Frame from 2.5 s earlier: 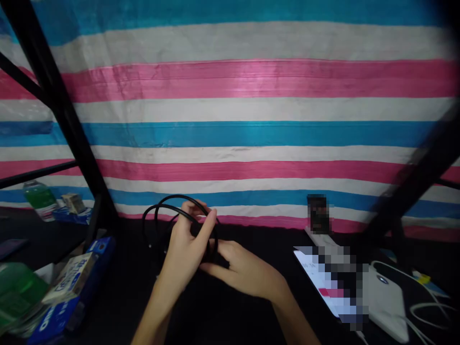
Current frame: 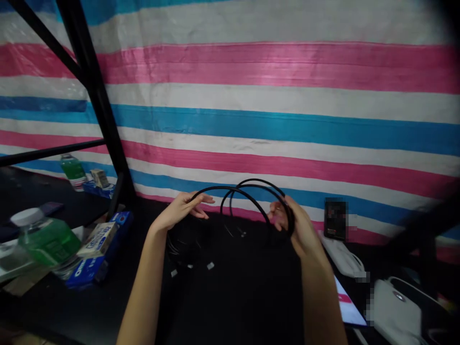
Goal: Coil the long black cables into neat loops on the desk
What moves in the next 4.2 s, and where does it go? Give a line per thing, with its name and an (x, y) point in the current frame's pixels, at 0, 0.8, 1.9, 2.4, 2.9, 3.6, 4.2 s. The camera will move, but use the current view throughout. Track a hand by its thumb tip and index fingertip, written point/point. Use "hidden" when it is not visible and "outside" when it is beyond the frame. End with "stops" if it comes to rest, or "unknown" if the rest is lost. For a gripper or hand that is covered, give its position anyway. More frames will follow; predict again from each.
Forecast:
black cable: (248, 203) (237, 219) (239, 204) (254, 197) (239, 194) (218, 208) (240, 222)
left hand: (206, 195)/(214, 201) (212, 191)/(215, 195) (219, 192)/(212, 213) (234, 199)/(225, 196) (220, 196)/(212, 209) (197, 187)/(195, 199) (229, 219)/(223, 223)
right hand: (285, 193)/(280, 202) (263, 205)/(247, 196) (263, 199)/(261, 197) (288, 215)/(279, 212) (273, 200)/(270, 190) (221, 243)/(232, 200) (253, 218)/(254, 227)

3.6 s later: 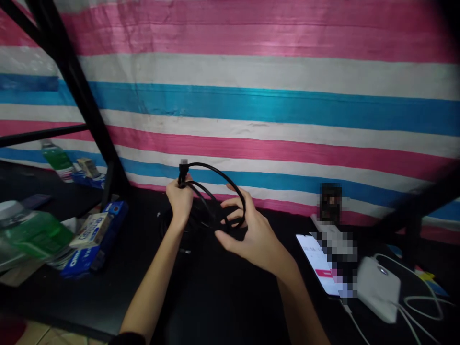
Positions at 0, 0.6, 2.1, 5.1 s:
black cable: (213, 195) (237, 208) (241, 225) hidden
black cable: (176, 228) (176, 228) (188, 221) (254, 195)
left hand: (191, 174)/(189, 187) (225, 206)/(219, 210) (188, 199)/(180, 198) (234, 189)/(239, 181)
right hand: (217, 230)/(228, 186) (250, 204)/(251, 213) (248, 205)/(249, 196) (265, 209)/(257, 187)

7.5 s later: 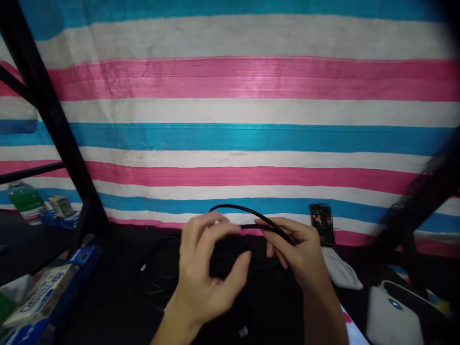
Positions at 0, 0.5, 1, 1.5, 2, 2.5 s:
black cable: (248, 235) (234, 216) (224, 221) (211, 223) (244, 233) (224, 217)
right hand: (261, 228)/(253, 219) (295, 204)/(285, 202) (308, 207)/(289, 200) (223, 263)/(222, 215) (249, 244)/(240, 230) (242, 214)/(233, 213)

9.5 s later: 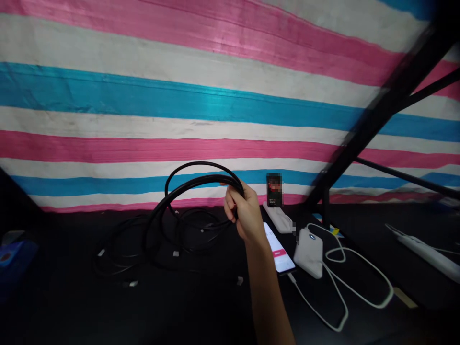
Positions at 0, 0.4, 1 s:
black cable: (193, 206) (197, 199) (184, 212)
right hand: (225, 186)/(222, 187) (221, 183)/(216, 186) (201, 209)/(194, 212)

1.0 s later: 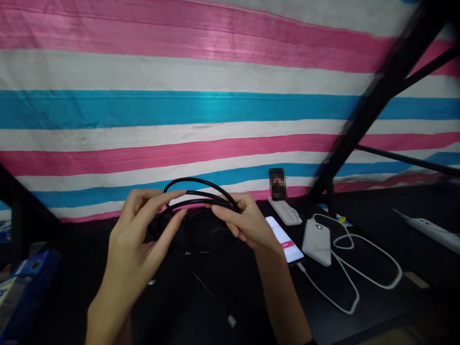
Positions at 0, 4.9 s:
black cable: (195, 211) (183, 211)
right hand: (210, 206)/(204, 211) (197, 209)/(185, 208)

